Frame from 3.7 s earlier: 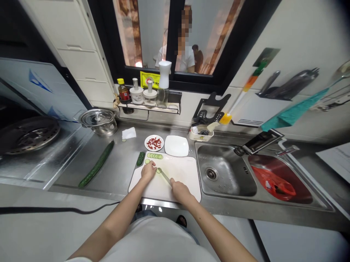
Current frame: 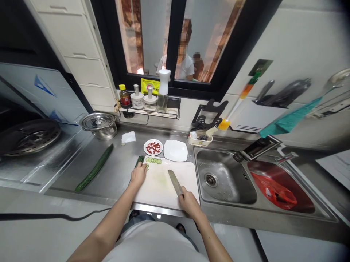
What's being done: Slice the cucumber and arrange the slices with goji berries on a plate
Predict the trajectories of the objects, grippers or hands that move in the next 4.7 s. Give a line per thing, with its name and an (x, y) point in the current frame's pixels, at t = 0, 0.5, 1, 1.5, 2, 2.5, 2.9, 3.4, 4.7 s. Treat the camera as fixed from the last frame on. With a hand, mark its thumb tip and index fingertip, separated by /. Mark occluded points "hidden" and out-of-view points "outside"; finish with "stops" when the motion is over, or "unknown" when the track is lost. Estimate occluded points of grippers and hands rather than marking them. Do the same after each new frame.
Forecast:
kitchen knife: (177, 186) (177, 186) (176, 186) (176, 186) (176, 186) (171, 191) (170, 191) (169, 188) (167, 184)
round cucumber slice: (160, 162) (160, 162) (160, 161) (161, 164) (160, 178) stops
left hand: (146, 167)/(147, 166) (150, 164)/(151, 163) (159, 162)/(160, 160) (158, 163)/(159, 162) (156, 177)/(158, 174) (154, 175)/(155, 172) stops
right hand: (182, 195)/(180, 189) (182, 194)/(180, 188) (182, 195)/(180, 189) (183, 195)/(180, 189) (182, 194)/(180, 190) (178, 198)/(177, 197) (179, 199)/(175, 197) (178, 197)/(174, 194) (175, 189)/(173, 188)

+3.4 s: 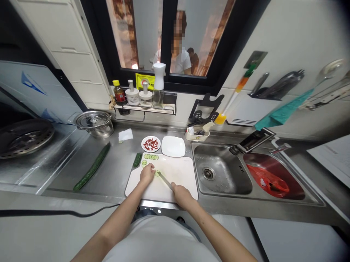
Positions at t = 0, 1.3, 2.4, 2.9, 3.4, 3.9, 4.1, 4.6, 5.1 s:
kitchen knife: (168, 183) (166, 179) (167, 180) (165, 180) (170, 183) (178, 182) stops
round cucumber slice: (157, 173) (157, 173) (157, 173) (157, 173) (157, 173) (158, 173) (159, 173) (158, 173) (146, 167)
left hand: (154, 170)/(153, 168) (154, 170)/(153, 168) (154, 170)/(154, 168) (154, 170)/(154, 168) (154, 170)/(153, 168) (156, 173)/(157, 170) (156, 173)/(157, 172) (155, 172)/(157, 172) (143, 167)/(145, 167)
right hand: (177, 191)/(173, 189) (174, 184)/(171, 183) (174, 185)/(171, 184) (173, 184)/(171, 184) (178, 189)/(175, 188) (182, 190)/(181, 190) (184, 189)/(183, 189) (183, 188)/(182, 188) (183, 187)/(182, 187)

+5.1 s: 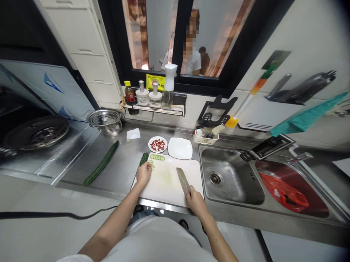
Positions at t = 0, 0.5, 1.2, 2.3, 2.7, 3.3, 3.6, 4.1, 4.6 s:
kitchen knife: (185, 184) (184, 184) (184, 184) (183, 184) (182, 184) (174, 189) (174, 187) (172, 186) (171, 184)
round cucumber slice: (162, 158) (162, 158) (162, 159) (163, 168) (164, 172) stops
left hand: (150, 167)/(151, 167) (147, 166)/(149, 166) (161, 162)/(161, 157) (161, 167)/(162, 164) (160, 172)/(162, 168) (159, 171)/(161, 167) stops
right hand: (189, 191)/(188, 190) (189, 191)/(188, 191) (189, 192)/(187, 191) (188, 192)/(187, 190) (187, 192)/(186, 190) (182, 198)/(179, 195) (181, 197)/(178, 194) (180, 196)/(176, 191) (177, 193)/(174, 188)

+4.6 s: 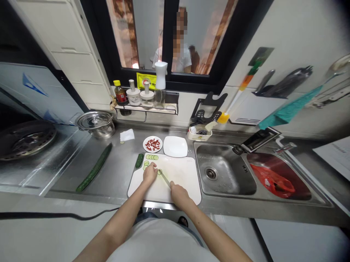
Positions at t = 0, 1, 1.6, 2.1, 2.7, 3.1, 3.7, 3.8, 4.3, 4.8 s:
kitchen knife: (168, 183) (168, 182) (167, 179) (167, 179) (176, 178) (183, 176) (180, 177) stops
round cucumber slice: (160, 172) (160, 172) (160, 172) (160, 172) (160, 172) (160, 172) (160, 172) (160, 172) (153, 171) (146, 170)
left hand: (155, 169)/(156, 167) (155, 169)/(156, 167) (156, 169)/(156, 167) (155, 169)/(156, 167) (155, 170)/(156, 167) (157, 172)/(158, 170) (157, 170)/(158, 169) (157, 171)/(157, 169) (151, 170)/(151, 169) (143, 169)/(143, 168)
right hand: (174, 191)/(171, 187) (174, 189)/(171, 186) (175, 183)/(172, 182) (174, 181)/(173, 182) (182, 186)/(181, 185) (187, 185)/(186, 181) (184, 186)/(183, 184) stops

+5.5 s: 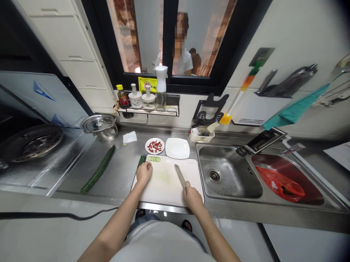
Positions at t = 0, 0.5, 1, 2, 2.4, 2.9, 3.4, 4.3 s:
kitchen knife: (182, 178) (181, 179) (182, 179) (179, 181) (175, 188) (173, 187) (173, 186) (171, 184)
round cucumber slice: (158, 159) (158, 159) (158, 160) (162, 175) stops
left hand: (150, 166)/(151, 165) (156, 159)/(158, 157) (157, 159)/(159, 158) (159, 172)/(159, 172) stops
right hand: (187, 189)/(186, 186) (187, 189)/(185, 186) (187, 189)/(185, 186) (185, 191)/(184, 187) (183, 197)/(180, 195) (183, 197)/(179, 194) (182, 195)/(178, 191) (181, 191)/(176, 188)

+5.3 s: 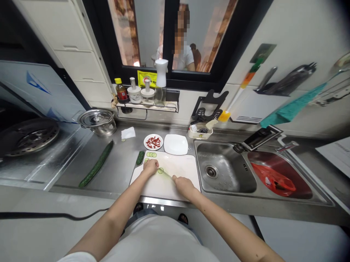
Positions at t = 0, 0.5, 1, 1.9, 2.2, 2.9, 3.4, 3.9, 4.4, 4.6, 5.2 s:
kitchen knife: (170, 177) (169, 176) (170, 177) (173, 180) (181, 176) stops
round cucumber slice: (161, 170) (161, 170) (161, 170) (161, 170) (162, 170) (161, 171) (146, 171) (146, 170) hidden hidden hidden
round cucumber slice: (155, 154) (155, 154) (155, 154) (155, 154) (155, 154) (155, 154) (155, 154) (155, 154) (155, 154) (155, 155) (159, 165)
left hand: (157, 168)/(157, 166) (157, 168)/(157, 166) (156, 168)/(157, 167) (158, 166)/(158, 166) (160, 169)/(159, 167) (160, 170)/(159, 170) (144, 171)/(144, 170) (143, 168)/(144, 168) (153, 156)/(154, 152) (154, 155)/(155, 153) (158, 163)/(159, 162)
right hand: (177, 181)/(175, 180) (176, 180)/(174, 180) (178, 181)/(175, 180) (184, 187)/(181, 185) (187, 185)/(186, 183) (186, 182)/(185, 179) stops

